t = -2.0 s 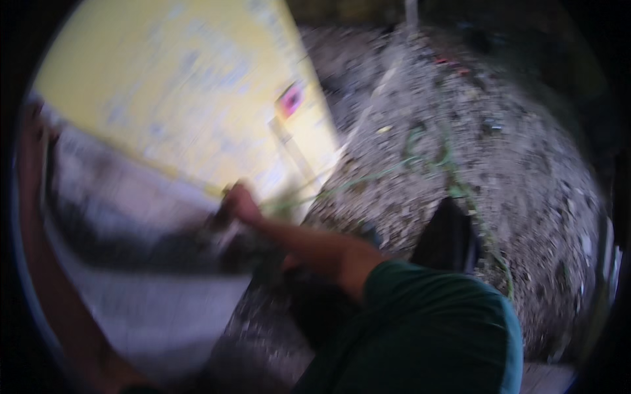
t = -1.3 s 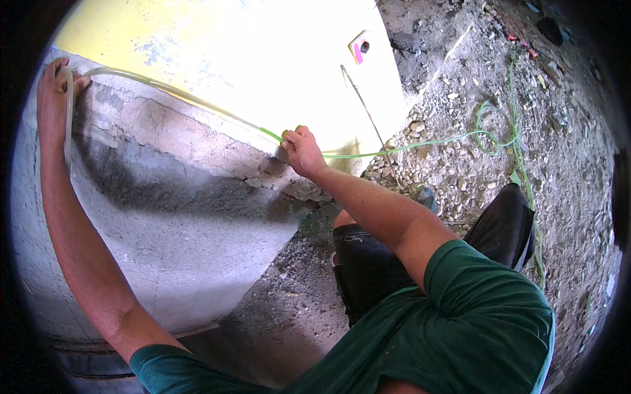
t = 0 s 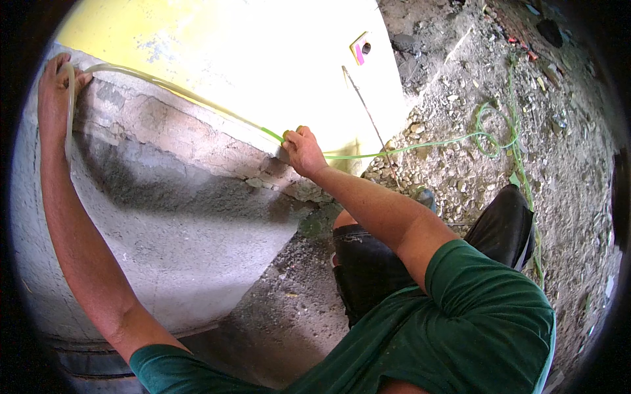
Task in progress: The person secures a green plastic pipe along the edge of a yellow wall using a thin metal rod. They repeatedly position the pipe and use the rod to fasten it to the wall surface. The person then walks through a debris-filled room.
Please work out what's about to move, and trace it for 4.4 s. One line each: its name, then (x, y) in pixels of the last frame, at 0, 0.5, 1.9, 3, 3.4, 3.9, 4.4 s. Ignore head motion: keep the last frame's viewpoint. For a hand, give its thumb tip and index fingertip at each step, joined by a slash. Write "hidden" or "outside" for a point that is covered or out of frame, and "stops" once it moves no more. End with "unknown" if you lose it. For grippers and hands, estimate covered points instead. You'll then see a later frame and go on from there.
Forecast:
long translucent green hose: (268, 132) (269, 133) (291, 182) (294, 175) (296, 178) (284, 171) (283, 171)
left hand: (78, 76)/(68, 59) (79, 70)/(68, 55) (109, 79)/(103, 71) (132, 64)/(130, 61) (131, 63)/(129, 68) (121, 65)/(117, 64) (133, 55)/(131, 51)
right hand: (286, 144)/(285, 140) (287, 144)/(287, 142) (342, 168)/(345, 160) (390, 181)/(389, 170) (394, 185)/(395, 176) (397, 188)/(397, 178) (382, 150)/(381, 124)

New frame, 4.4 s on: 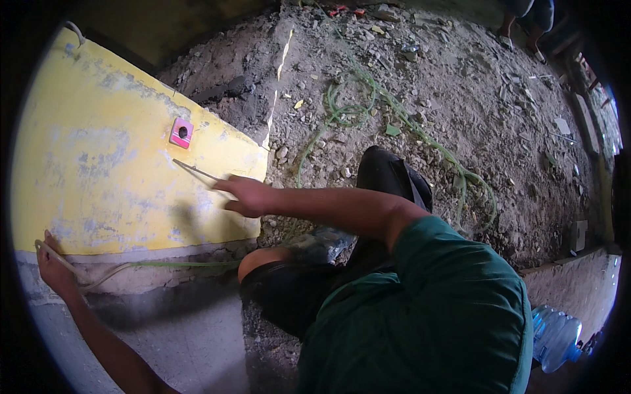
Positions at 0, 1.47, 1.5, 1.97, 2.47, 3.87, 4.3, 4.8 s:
long translucent green hose: (182, 264) (155, 304) (154, 304) (158, 309) (158, 303) (152, 272) (205, 257) (158, 228)
left hand: (49, 236)/(46, 232) (41, 258)/(53, 262) (41, 260)/(53, 264) (36, 269)/(46, 270) unknown
right hand: (226, 209)/(214, 189) (153, 228)/(155, 207) (162, 224)/(164, 206) (247, 195)/(249, 189) (259, 195)/(262, 190) (174, 271)/(181, 268) (139, 245)/(144, 241) (204, 230)/(197, 218)

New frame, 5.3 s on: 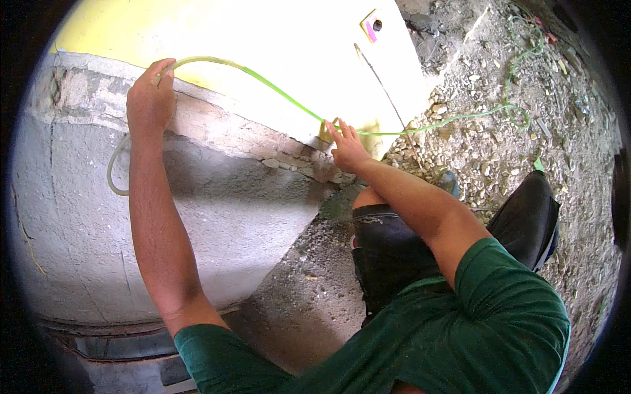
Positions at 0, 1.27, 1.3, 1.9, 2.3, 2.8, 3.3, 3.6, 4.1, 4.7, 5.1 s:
long translucent green hose: (296, 102) (299, 118) (299, 118) (293, 121) (292, 118) (291, 118) (290, 116) (289, 114) (283, 111) stops
left hand: (169, 71)/(170, 61) (178, 69)/(178, 65) (176, 69)/(175, 65) (168, 72)/(166, 69) (168, 72)/(168, 71) (186, 80)/(183, 78) (191, 82)/(197, 78) (192, 89)/(213, 76) (203, 88)/(217, 81) (195, 94)/(214, 79) (191, 91)/(209, 80)
right hand: (336, 150)/(330, 122) (323, 158)/(319, 125) (323, 158)/(319, 124) (324, 161)/(316, 128) (322, 162)/(317, 128) (323, 163)/(315, 129) (321, 163)/(309, 129) (318, 162)/(308, 129) (306, 155)/(294, 119) stops

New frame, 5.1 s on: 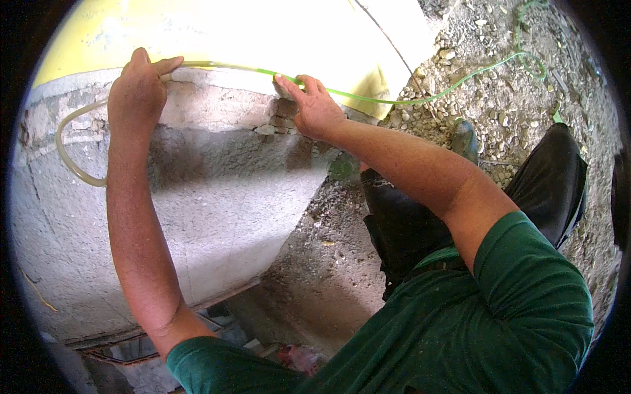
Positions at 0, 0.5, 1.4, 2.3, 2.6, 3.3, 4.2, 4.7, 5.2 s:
left hand: (156, 75)/(174, 58) (150, 79)/(170, 57) (135, 74)/(159, 45) (129, 73)/(155, 48) (128, 74)/(153, 48) (127, 74)/(151, 48) (130, 71)/(153, 48) (133, 68)/(155, 47) (133, 67)/(157, 46)

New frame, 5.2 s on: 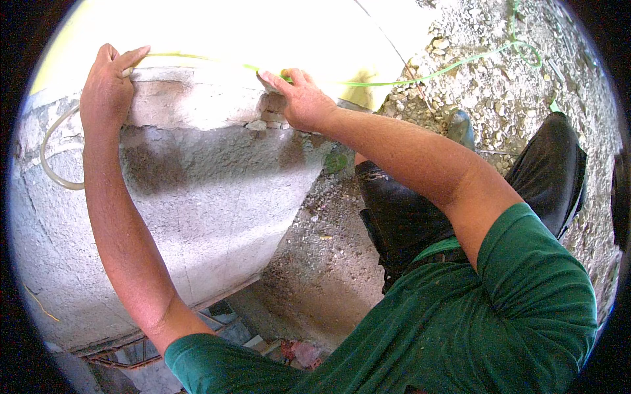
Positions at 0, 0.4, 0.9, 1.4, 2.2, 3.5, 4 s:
left hand: (120, 70)/(144, 47) (121, 69)/(144, 46) (121, 70)/(145, 46) (122, 70)/(145, 46) (122, 70)/(145, 47) (137, 61)/(134, 61) (139, 58)/(128, 60)

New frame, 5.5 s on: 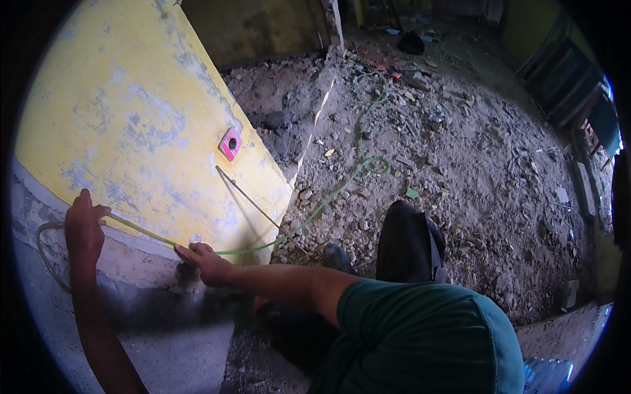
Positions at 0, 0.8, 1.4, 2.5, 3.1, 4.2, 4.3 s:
left hand: (99, 208)/(90, 207) (91, 208)/(100, 201) (94, 212)/(103, 203) (94, 212)/(105, 204) (95, 214)/(102, 212) stops

